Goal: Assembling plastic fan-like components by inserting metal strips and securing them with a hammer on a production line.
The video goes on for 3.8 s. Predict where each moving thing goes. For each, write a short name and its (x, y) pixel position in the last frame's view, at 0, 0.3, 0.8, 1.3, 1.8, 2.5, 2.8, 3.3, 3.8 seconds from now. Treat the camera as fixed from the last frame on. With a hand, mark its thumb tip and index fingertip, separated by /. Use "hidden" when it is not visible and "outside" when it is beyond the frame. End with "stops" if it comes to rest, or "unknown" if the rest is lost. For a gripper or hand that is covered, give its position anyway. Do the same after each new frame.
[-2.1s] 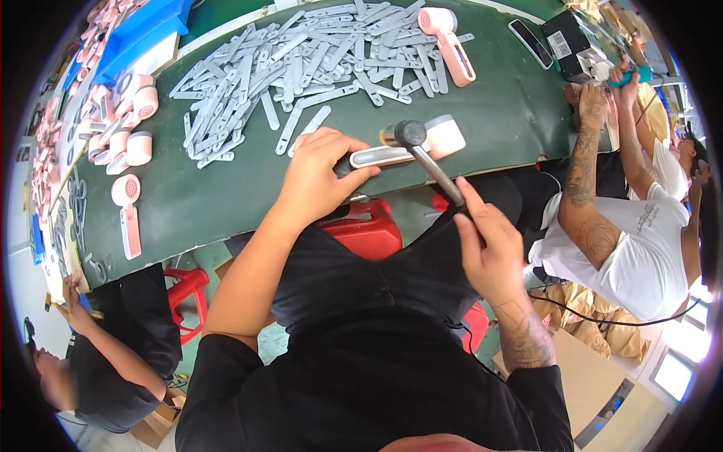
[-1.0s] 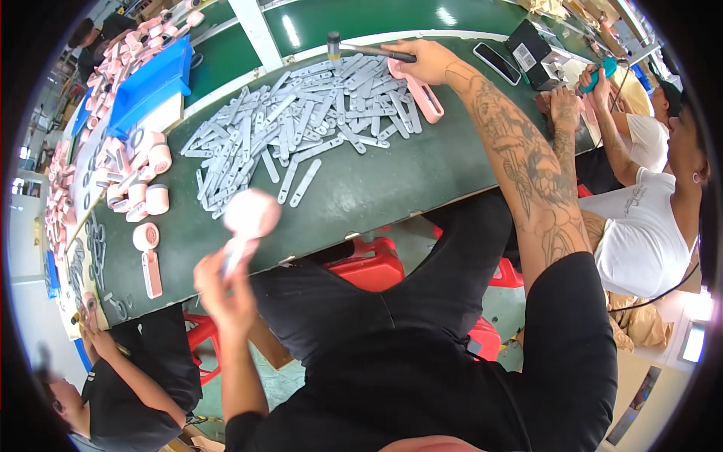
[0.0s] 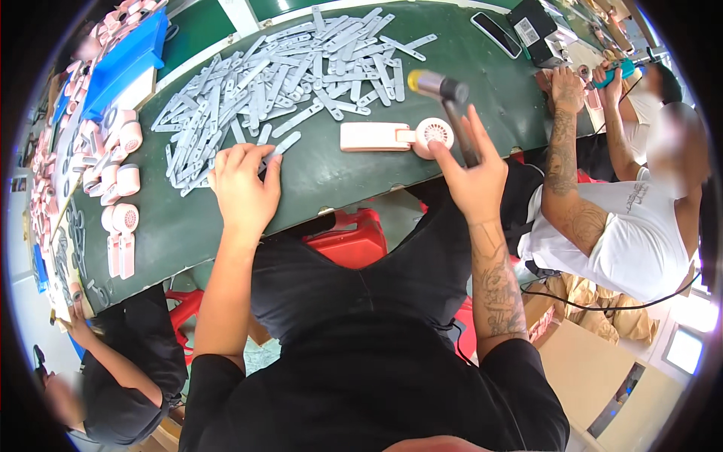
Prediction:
mallet with black and yellow head: (452, 113) (421, 102) (378, 199) (372, 193) (379, 188) (365, 189) (365, 184) (420, 163) (402, 175)
pink handheld fan: (401, 137) (395, 143) (379, 157) (375, 157) (373, 157) (385, 152) (386, 153) (378, 154) (376, 154)
grey metal strip: (280, 149) (294, 141) (340, 140) (310, 126) (308, 121) (360, 156) (361, 158) (349, 162) (348, 165)
left hand: (276, 159)/(271, 152) (292, 151)/(296, 132) (341, 151)/(344, 141) (309, 137)/(315, 126) (309, 126)/(314, 116) (355, 163)/(364, 148) (354, 166)/(364, 147) (358, 164)/(356, 155) (357, 164)/(356, 157)
right hand: (433, 141)/(470, 108) (414, 151)/(436, 136) (394, 175)/(416, 151) (389, 172)/(411, 152) (390, 174)/(412, 149) (383, 175)/(406, 149) (384, 175)/(405, 151) (449, 214)/(448, 179) (442, 230)/(437, 187)

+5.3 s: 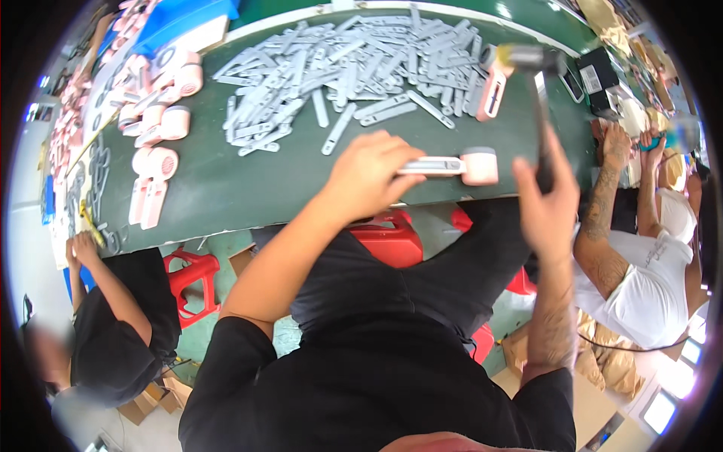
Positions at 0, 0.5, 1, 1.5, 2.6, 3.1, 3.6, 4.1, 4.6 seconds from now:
mallet with black and yellow head: (540, 107) (493, 37) (544, 120) (482, 109) (488, 195) (474, 199) (439, 200) (552, 53) (514, 53)
pink handheld fan: (452, 166) (117, 160) stops
pink handheld fan: (495, 82) (500, 92) (514, 172) (454, 171) (461, 171) (452, 175) (457, 171) (231, 114) (130, 162)
pink handheld fan: hidden hidden (509, 81) (509, 81) (509, 81) (509, 81) (509, 81) (509, 81) (516, 97)
grey metal strip: (339, 129) (339, 129) (348, 128) (441, 170) (434, 174) (424, 179) (440, 175) hidden hidden
left hand: (416, 180)/(418, 152) (119, 181)/(111, 189) (328, 145)/(348, 138) (438, 171)/(451, 163) (444, 178)/(440, 172) (416, 191)/(411, 174) (417, 192)/(412, 147) (222, 163)/(214, 155) (250, 111)/(243, 100)
right hand: (520, 159)/(537, 123) (503, 66)/(503, 55) (532, 156)/(539, 146) (464, 159)/(485, 150) (507, 242)/(513, 210) (498, 247)/(503, 211) (474, 247)/(470, 209) (542, 93)/(542, 76) (526, 89)/(525, 70)

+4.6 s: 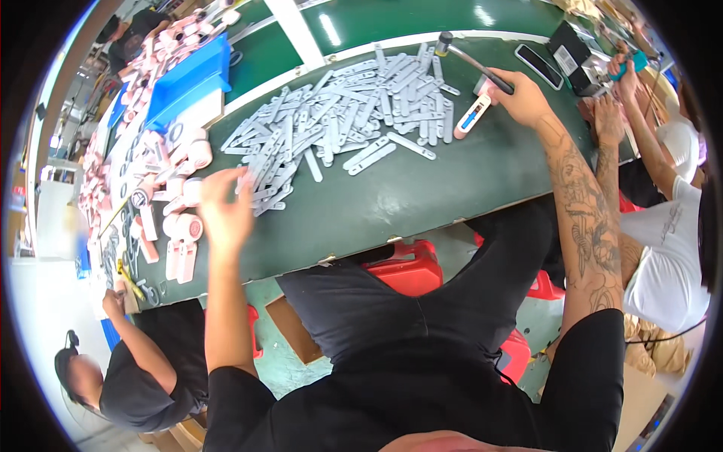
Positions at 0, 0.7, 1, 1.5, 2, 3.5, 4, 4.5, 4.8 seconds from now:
mallet with black and yellow head: (470, 61) (469, 140) (441, 140) (469, 177) (464, 202) (469, 162) (459, 51) (504, 115) (424, 142)
pink handheld fan: (479, 106) (453, 191) (440, 189) (442, 187) (438, 187) (418, 194) (148, 211) (163, 199) hidden
pink handheld fan: hidden hidden hidden hidden (501, 97) (501, 97) (479, 90) (478, 171) (430, 183)
grey metal strip: (411, 146) (424, 179) (424, 192) (419, 197) (416, 198) (406, 198) hidden hidden hidden
grey metal strip: hidden (344, 195) (344, 195) (344, 195) (344, 195) (344, 195) (344, 195) (353, 181) (398, 187)
left hand: (250, 181)/(241, 173) (413, 191)/(420, 175) (419, 197)/(423, 186) (421, 197)/(421, 188) (424, 197)/(419, 194) (394, 214)/(391, 190) (151, 231)/(133, 232) (354, 189)/(343, 188) (383, 188)/(392, 178)
right hand: (491, 93)/(486, 74) (468, 185)/(483, 165) (447, 184)/(463, 160) (487, 221)/(488, 190) (485, 250)/(483, 215) (481, 215)/(489, 167) (478, 73)/(476, 67) (489, 165)/(508, 145) (437, 181)/(457, 160)

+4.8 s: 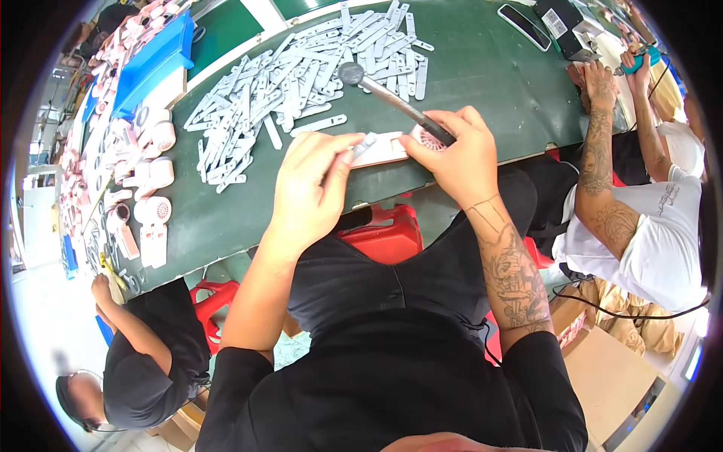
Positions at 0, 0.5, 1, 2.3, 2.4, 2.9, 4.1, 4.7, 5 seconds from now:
mallet with black and yellow head: (392, 101) (374, 206) (384, 203) (438, 155) (435, 155) (444, 153) (443, 165) (468, 153) (438, 108)
pink handheld fan: (398, 145) (391, 135) (399, 141) (408, 153) (407, 153) (410, 154) stops
grey metal strip: (356, 150) (365, 132) (381, 135) (384, 151) stops
left hand: (342, 151)/(353, 141) (370, 140)/(372, 127) (382, 141)/(390, 130) (387, 155)/(388, 148) (387, 154)/(388, 147) (397, 154)/(398, 147) (396, 155)/(394, 149) stops
right hand: (407, 142)/(431, 119) (408, 168)/(420, 163) (415, 163)/(425, 147) (461, 207)/(461, 171) (461, 205)/(462, 169) (463, 203)/(464, 167) (466, 221)/(469, 186) (473, 213)/(490, 172) (431, 174)/(450, 124)

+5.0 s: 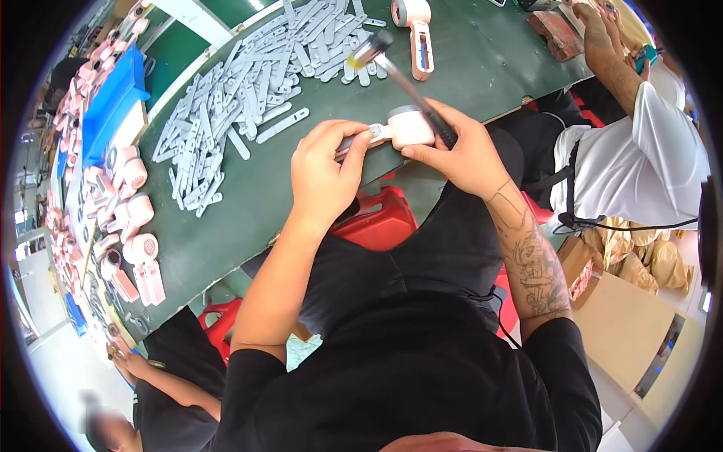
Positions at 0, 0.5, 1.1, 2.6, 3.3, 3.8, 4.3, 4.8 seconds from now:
mallet with black and yellow head: (403, 81) (397, 96) (413, 140) outside (428, 48) (374, 62) (366, 63) (405, 133)
pink handheld fan: (387, 131) (385, 134) (385, 132) (121, 261) (118, 241) hidden hidden hidden
pink handheld fan: (418, 34) (418, 34) (418, 34) (426, 40) (432, 121) (365, 138) (370, 135) (372, 135)
grey metal strip: hidden hidden hidden hidden (212, 119) (316, 138) (351, 147) (348, 150)
left hand: (368, 136)/(363, 133) (369, 137)/(365, 132) (370, 140)/(364, 131) (135, 269)/(125, 270) (201, 136)/(211, 123) (319, 150)/(319, 114) (356, 146)/(355, 137) (356, 146)/(349, 141)
right hand: (409, 150)/(419, 95) (413, 154)/(419, 105) (459, 191)/(445, 146) (420, 17)/(409, 3) (439, 97)/(447, 68) (377, 123)/(399, 96) (371, 126)/(395, 97) (455, 172)/(444, 131)

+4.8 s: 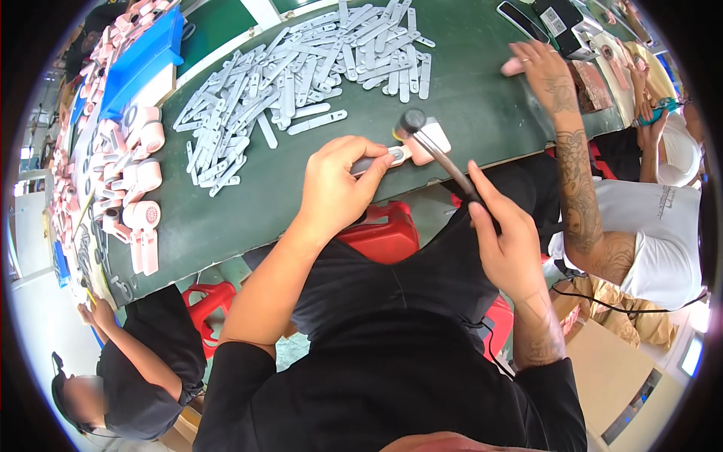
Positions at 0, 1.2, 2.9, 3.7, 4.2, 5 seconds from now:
mallet with black and yellow head: (438, 156) (413, 178) (441, 91) (422, 94) (417, 96) (453, 142)
pink handheld fan: (516, 66) (516, 66) (409, 146) (393, 152) (400, 148) (400, 149)
grey metal strip: (317, 122) (317, 122) (357, 137) (344, 186) (377, 155) (373, 158)
left hand: (386, 158)/(380, 152) (363, 184)/(350, 170) (358, 139)/(359, 132) (341, 185)/(351, 168) (376, 158)/(377, 150) (383, 157)/(377, 150)
right hand: (477, 203)/(475, 162) (457, 225)/(443, 184) (436, 141)/(459, 126) (416, 146)/(441, 133) (413, 147)/(440, 134) (481, 205)/(478, 164)

